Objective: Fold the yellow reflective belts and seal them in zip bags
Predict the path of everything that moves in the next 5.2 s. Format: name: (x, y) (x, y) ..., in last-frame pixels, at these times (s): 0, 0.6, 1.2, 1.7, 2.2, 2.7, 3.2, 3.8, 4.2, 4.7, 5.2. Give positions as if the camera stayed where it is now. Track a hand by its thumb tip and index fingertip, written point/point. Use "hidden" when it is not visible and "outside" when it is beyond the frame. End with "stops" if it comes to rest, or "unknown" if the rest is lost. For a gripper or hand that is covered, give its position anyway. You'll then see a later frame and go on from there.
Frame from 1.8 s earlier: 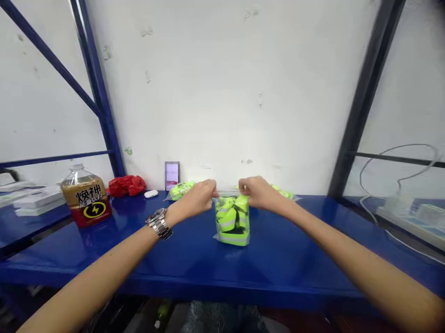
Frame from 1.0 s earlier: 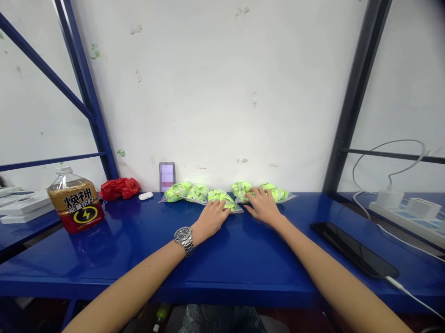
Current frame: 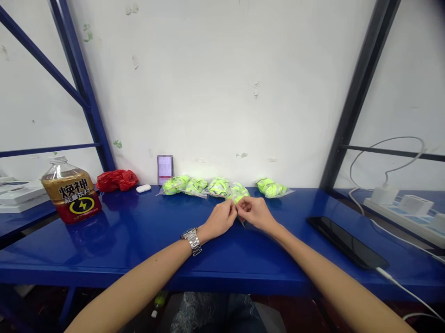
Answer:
clear zip bag: (238, 195) (235, 200) (227, 202) (236, 201) (233, 204) (234, 200) (233, 192) (244, 187) (249, 192) (249, 192) hidden
yellow reflective belt with black buckle: (238, 193) (235, 199) (227, 202) (236, 201) (229, 207) (197, 219) (176, 216) (194, 214) (204, 213) (213, 206) (204, 192)
left hand: (235, 208)/(234, 214) (216, 202)/(214, 205) (207, 199)/(205, 202) (225, 205)/(226, 194) (218, 215)/(220, 206) (177, 229)/(182, 217) (147, 224)/(156, 214) unknown
right hand: (237, 209)/(238, 212) (256, 192)/(252, 192) (242, 194)/(244, 204) (251, 190)/(258, 200) (249, 190)/(253, 199) (247, 188)/(248, 194) (254, 183)/(253, 187) (236, 196)/(235, 187) (256, 196)/(243, 185) (256, 196)/(243, 184) (240, 187)/(235, 181)

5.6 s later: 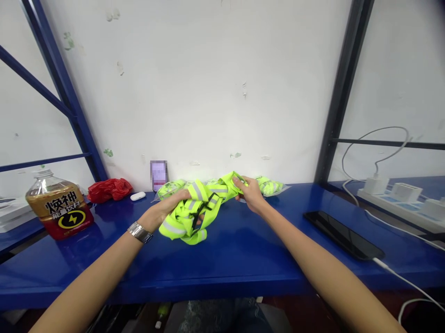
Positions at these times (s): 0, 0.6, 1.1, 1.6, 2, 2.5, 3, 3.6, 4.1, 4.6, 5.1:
yellow reflective belt with black buckle: (200, 205) (216, 206) (216, 192) (200, 189) (214, 196) (222, 199) (221, 198) stops
left hand: (197, 194)/(201, 200) (184, 191)/(186, 192) (182, 186)/(184, 189) (161, 192)/(164, 192) (219, 220)/(218, 213) (216, 227)/(214, 210) (214, 223)/(217, 200) (213, 209)/(213, 203) (214, 210)/(216, 204) (210, 205)/(209, 200) (200, 201)/(199, 196)
right hand: (233, 178)/(233, 182) (246, 170)/(247, 177) (269, 164)/(271, 174) (259, 145)/(255, 148) (222, 183)/(219, 185) (227, 221)/(222, 204) (223, 215)/(215, 198) (223, 211)/(217, 193) (225, 212)/(218, 199) (226, 218)/(219, 196) (243, 199)/(241, 181)

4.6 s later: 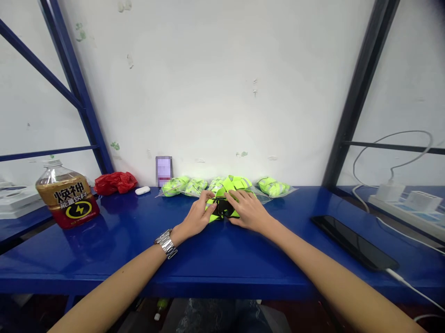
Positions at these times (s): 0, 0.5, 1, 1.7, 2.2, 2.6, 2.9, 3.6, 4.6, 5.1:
left hand: (215, 203)/(214, 198) (205, 199)/(203, 194) (212, 204)/(211, 197) (212, 205)/(211, 197) (213, 209)/(215, 198) (215, 210)/(217, 198) (215, 207)/(216, 191) (233, 202)/(232, 199) (225, 186)/(223, 184) (219, 186)/(216, 186)
right hand: (231, 218)/(224, 195) (248, 199)/(247, 180) (240, 212)/(233, 194) (236, 218)/(229, 199) (235, 220)/(225, 200) (234, 221)/(223, 198) (235, 216)/(228, 197) (237, 206)/(238, 191) (238, 208)/(236, 196) (221, 206)/(216, 208)

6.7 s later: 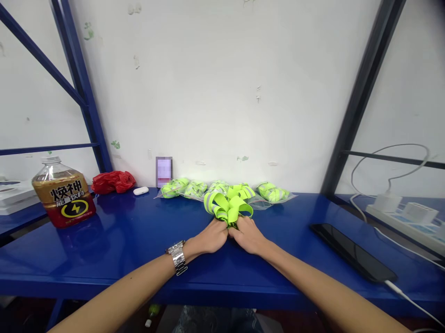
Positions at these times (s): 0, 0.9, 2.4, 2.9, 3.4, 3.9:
left hand: (227, 229)/(231, 237) (237, 231)/(234, 235) (234, 229)/(232, 227) (231, 227)/(229, 222) (229, 227)/(229, 221) (231, 229)/(233, 223)
right hand: (231, 228)/(232, 231) (230, 248)/(229, 240) (234, 211)/(231, 213) (236, 215)/(228, 207) (235, 229)/(224, 215) (236, 239)/(226, 216)

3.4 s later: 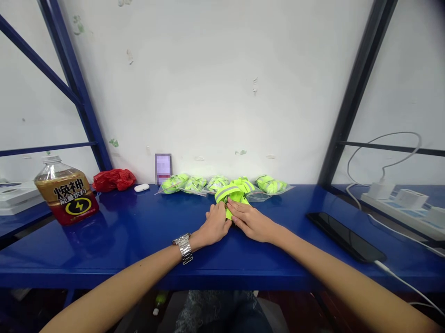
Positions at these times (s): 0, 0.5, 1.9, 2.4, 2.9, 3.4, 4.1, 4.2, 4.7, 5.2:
yellow reflective belt with black buckle: (233, 195) (233, 198) (231, 203) (231, 201) (230, 199) (228, 202) (231, 201) (231, 203) (230, 209) (225, 209)
left hand: (228, 219)/(228, 213) (231, 220)/(232, 214) (222, 219)/(225, 221) (225, 216)/(226, 215) (223, 216)/(219, 216) (207, 224)/(218, 211) (225, 219)/(226, 211) (226, 221)/(226, 213) (227, 220)/(226, 211) (228, 215)/(224, 214)
right hand: (234, 220)/(223, 207) (235, 229)/(225, 208) (231, 216)/(231, 221) (230, 223)/(227, 212) (230, 221)/(228, 213) (231, 217)/(228, 212) (233, 216)/(230, 213) (232, 223)/(230, 210) (235, 216)/(232, 213) (232, 214)/(230, 208)

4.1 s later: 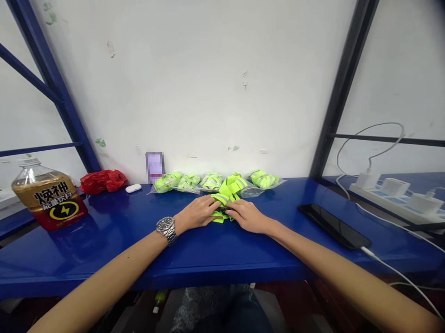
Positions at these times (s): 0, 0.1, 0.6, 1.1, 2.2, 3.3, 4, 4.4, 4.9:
yellow reflective belt with black buckle: (225, 198) (224, 200) (223, 206) (218, 206) (225, 196) (213, 216) (216, 212) stops
left hand: (219, 216)/(220, 208) (220, 218)/(220, 210) (221, 217)/(220, 208) (221, 212)/(218, 211) (222, 220)/(221, 208) (216, 211)/(210, 213) (218, 232)/(215, 212) (217, 212)/(207, 212) (212, 205)/(212, 200)
right hand: (227, 213)/(224, 210) (226, 219)/(224, 207) (229, 213)/(225, 210) (226, 210)/(224, 205) (223, 210)/(224, 208) (219, 212)/(224, 215) (221, 221)/(225, 215) (223, 203)/(225, 208) (219, 199)/(221, 198)

